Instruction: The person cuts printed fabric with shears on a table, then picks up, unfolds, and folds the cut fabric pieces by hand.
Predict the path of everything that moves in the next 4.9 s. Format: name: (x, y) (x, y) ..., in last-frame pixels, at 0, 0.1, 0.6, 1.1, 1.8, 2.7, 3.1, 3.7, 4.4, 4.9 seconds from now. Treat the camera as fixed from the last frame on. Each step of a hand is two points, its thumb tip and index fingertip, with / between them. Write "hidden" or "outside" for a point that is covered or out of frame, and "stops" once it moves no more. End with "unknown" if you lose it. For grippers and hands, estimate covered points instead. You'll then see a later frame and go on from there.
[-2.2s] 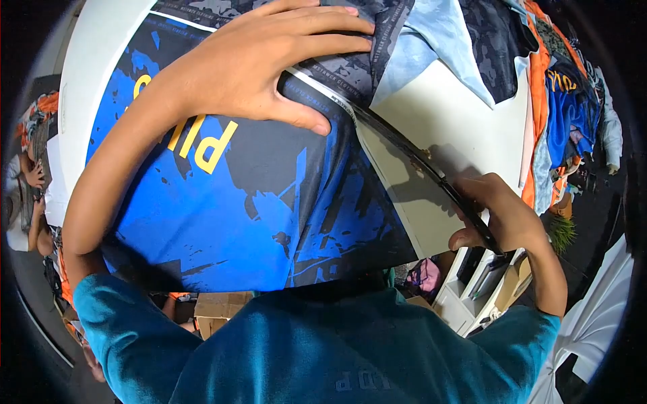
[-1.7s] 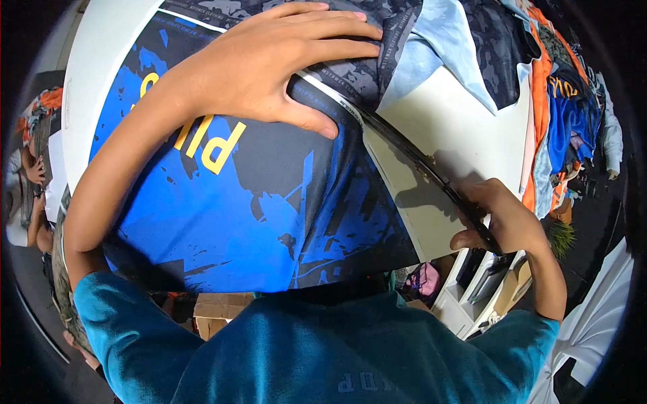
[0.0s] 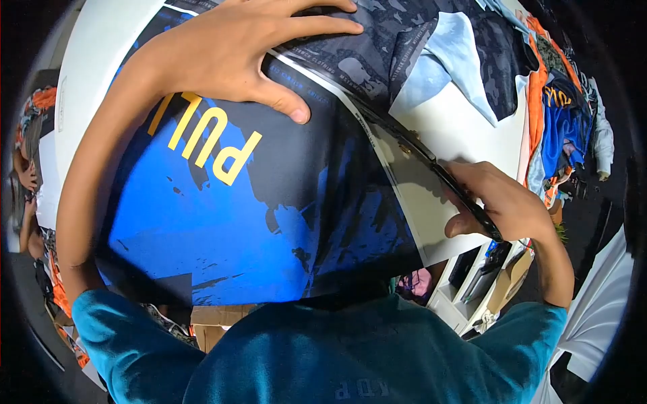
black tailor's shears: (425, 158) (425, 156) (422, 152) (424, 154) (419, 151) (394, 133) (385, 130) (390, 129) (395, 138) (394, 136)
blue PULIS printed fabric piece: (258, 197) (258, 198) hidden hidden (241, 201) (212, 198) (206, 197) (212, 194) stops
right hand: (443, 250)/(443, 186) (445, 251)/(445, 187) (449, 248)/(443, 189) (445, 247)/(445, 193) (445, 239)/(451, 203) (433, 236)/(446, 193) (426, 230)/(436, 189) (431, 227)/(434, 185) (424, 229)/(424, 179) (425, 229)/(430, 182)

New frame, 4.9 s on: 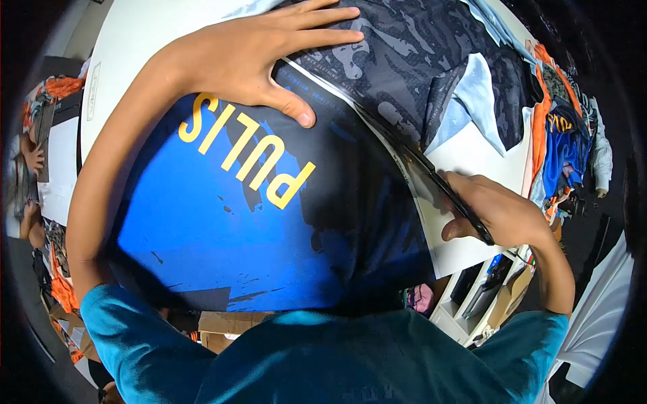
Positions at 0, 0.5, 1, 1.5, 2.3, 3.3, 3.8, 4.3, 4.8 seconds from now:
black tailor's shears: (425, 165) (425, 166) (425, 166) (426, 165) (409, 144) (399, 135) stops
blue PULIS printed fabric piece: (271, 207) (273, 209) (273, 210) (273, 211) (251, 201) hidden hidden hidden (253, 201)
left hand: (303, 128)/(364, 39) (307, 128)/(364, 41) (306, 127)/(363, 40) (306, 132)/(359, 39) (256, 74)/outside unknown
right hand: (447, 243)/(452, 204) (442, 247)/(459, 209) (446, 243)/(453, 210) (445, 243)/(452, 205) (433, 235)/(450, 195) (428, 224)/(444, 186) (423, 225)/(443, 187) stops

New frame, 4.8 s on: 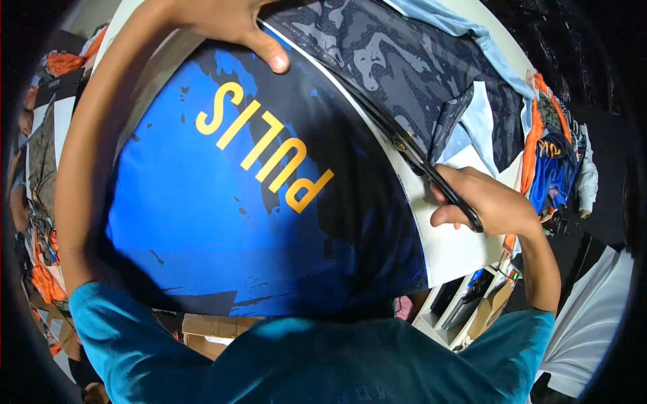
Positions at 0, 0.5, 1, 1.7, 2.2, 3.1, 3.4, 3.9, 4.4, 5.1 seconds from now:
black tailor's shears: (412, 151) (402, 128) (396, 125) (393, 122) (393, 126) (391, 124) (390, 125) (392, 125) (384, 114) (385, 117)
blue PULIS printed fabric piece: (269, 202) (258, 192) hidden hidden hidden (247, 184) hidden hidden hidden hidden
left hand: (280, 61)/(323, 0) (237, 41)/outside unknown
right hand: (429, 230)/(449, 202) (428, 206)/(447, 184) (417, 199)/(437, 180) (413, 198)/(433, 180) (419, 198)/(436, 182) (411, 203)/(436, 184) (407, 201)/(435, 184) (407, 200)/(434, 182) (404, 193)/(430, 177) (402, 195)/(428, 179)

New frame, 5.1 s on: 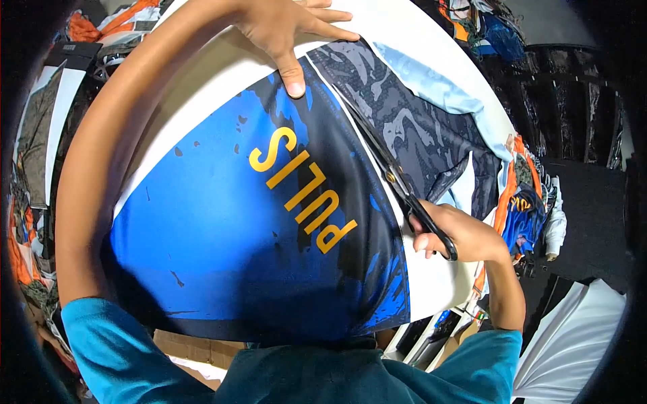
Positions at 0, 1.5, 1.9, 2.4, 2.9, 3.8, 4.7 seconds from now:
black tailor's shears: (400, 184) (390, 167) (391, 170) (389, 165) (386, 158) (383, 159) (376, 150)
right hand: (409, 246)/(425, 234) (402, 233)/(419, 222) (397, 233)/(418, 224) (400, 230)/(419, 220) (398, 224)/(416, 216) (393, 224)/(410, 220) (383, 216)/(406, 209)

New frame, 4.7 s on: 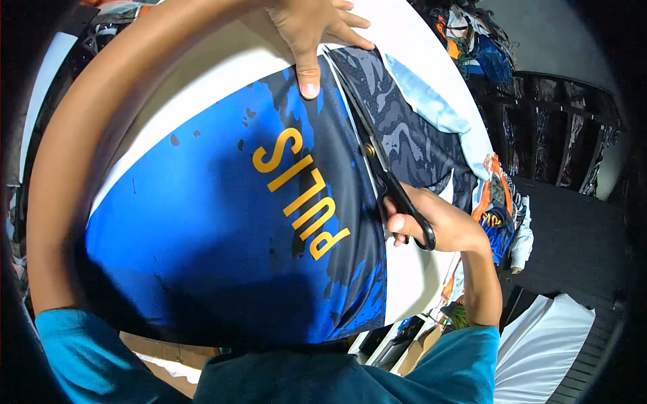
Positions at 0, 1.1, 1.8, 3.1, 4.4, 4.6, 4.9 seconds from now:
black tailor's shears: (378, 162) (374, 155) (379, 196) (459, 175) (445, 186) (445, 193) (439, 182)
blue PULIS printed fabric piece: hidden hidden (281, 243) (276, 224) (287, 234) (281, 240) (279, 202)
right hand: (382, 225)/(399, 219) (387, 219)/(406, 215) (416, 266)/(434, 257) (469, 226)/(474, 233) (452, 226)/(457, 228) (460, 232)/(463, 232) (466, 239)/(470, 232)

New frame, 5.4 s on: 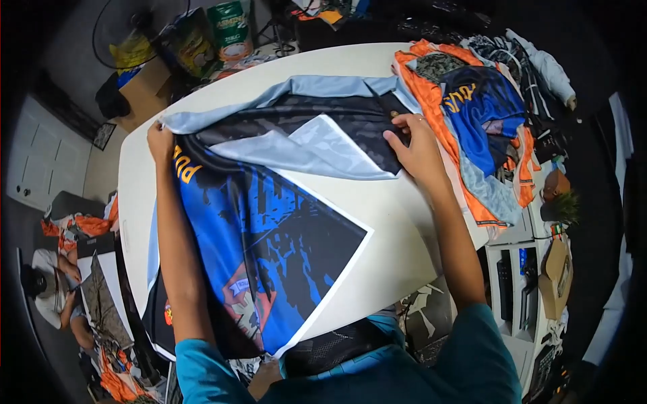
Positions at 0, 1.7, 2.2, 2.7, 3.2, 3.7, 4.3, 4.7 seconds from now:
blue PULIS printed fabric piece: (258, 247) hidden (187, 278) (212, 287) (172, 264) (209, 290) (207, 288) (208, 278)
dark grey camouflage fabric piece: (303, 126) hidden (264, 73) (225, 108) (212, 120) (245, 64) (211, 99) (231, 79)

